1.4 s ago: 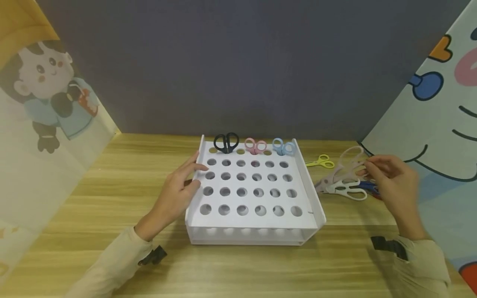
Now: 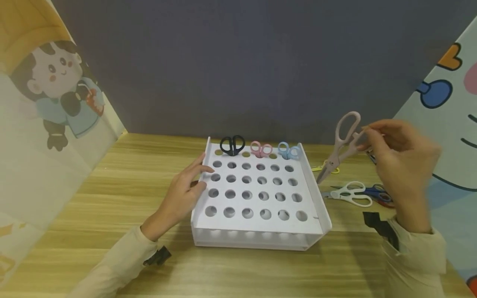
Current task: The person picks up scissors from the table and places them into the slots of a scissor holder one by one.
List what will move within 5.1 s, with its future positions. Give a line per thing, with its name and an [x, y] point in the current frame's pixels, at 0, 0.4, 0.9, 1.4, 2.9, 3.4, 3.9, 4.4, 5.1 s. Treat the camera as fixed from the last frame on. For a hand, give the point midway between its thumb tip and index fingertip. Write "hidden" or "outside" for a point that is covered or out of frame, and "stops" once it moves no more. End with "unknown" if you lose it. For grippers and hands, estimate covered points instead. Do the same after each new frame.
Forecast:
large pale pink scissors: [340, 151] [352, 141] [341, 137] [309, 156] [304, 164] stops
right hand: [373, 128] [400, 117] [391, 115] [342, 136] [341, 141] [343, 144] [345, 153] [349, 167] [355, 179]

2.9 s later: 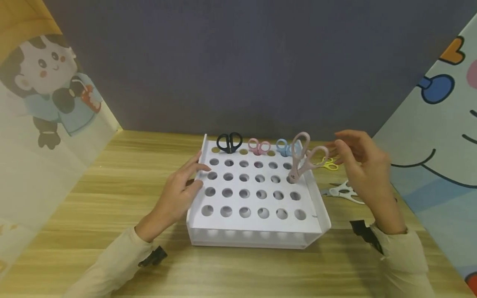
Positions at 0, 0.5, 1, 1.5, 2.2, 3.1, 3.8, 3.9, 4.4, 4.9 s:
large white scissors: [344, 191] [344, 191] [344, 191] [344, 191] [346, 192] [345, 191] [338, 187] [338, 187] [339, 181] [340, 178]
right hand: [341, 139] [342, 141] [344, 150] [349, 165] [354, 177] [357, 184] [349, 186] [348, 186] [346, 180] [346, 177]

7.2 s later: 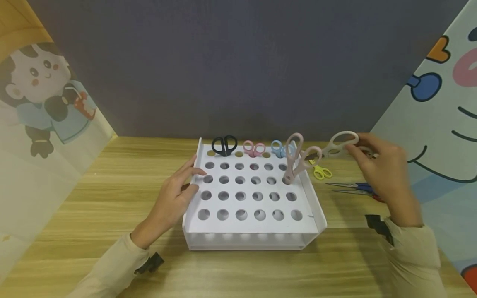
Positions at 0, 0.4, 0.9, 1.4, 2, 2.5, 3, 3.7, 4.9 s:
large white scissors: [335, 149] [341, 144] [352, 138] [345, 118] [306, 125] [273, 147] [264, 156] [260, 165] [258, 164]
right hand: [352, 142] [361, 138] [375, 131] [376, 105] [332, 111] [290, 135] [277, 140] [265, 150] [263, 148]

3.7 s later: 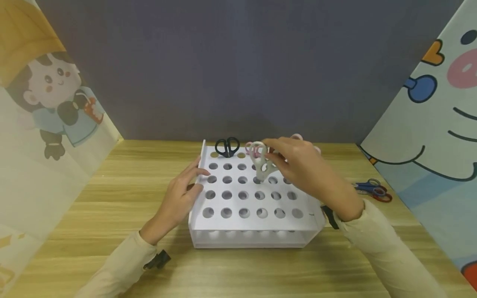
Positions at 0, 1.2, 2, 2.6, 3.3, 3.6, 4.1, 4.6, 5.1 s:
right hand: [266, 150] [264, 149] [274, 150] [312, 155] [337, 149] [338, 151] [332, 161] [317, 170] [318, 182]

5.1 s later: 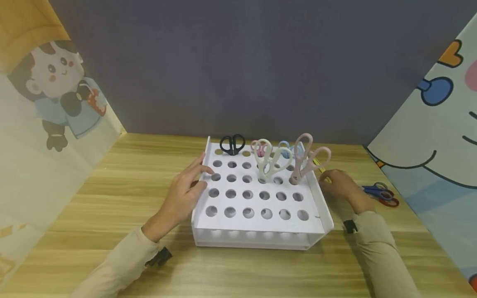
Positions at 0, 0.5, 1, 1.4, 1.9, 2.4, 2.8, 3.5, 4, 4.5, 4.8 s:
small yellow scissors: [323, 172] [321, 175] [321, 177] [323, 176] [322, 178] [323, 178] [323, 175] [325, 168] [331, 161] [338, 154] [342, 149]
right hand: [324, 183] [330, 185] [329, 185] [329, 179] [327, 182] [327, 182] [326, 178] [329, 163] [337, 155] [346, 147] [352, 140]

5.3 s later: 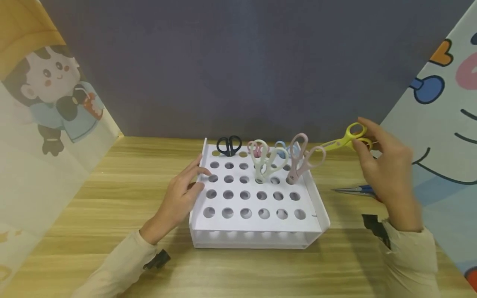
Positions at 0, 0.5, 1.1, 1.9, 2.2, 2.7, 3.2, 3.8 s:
small yellow scissors: [347, 140] [335, 120] [294, 115] [237, 152] [231, 162] [226, 174] stops
right hand: [361, 130] [350, 108] [303, 102] [237, 143] [228, 153] [227, 165] [234, 169] [261, 178]

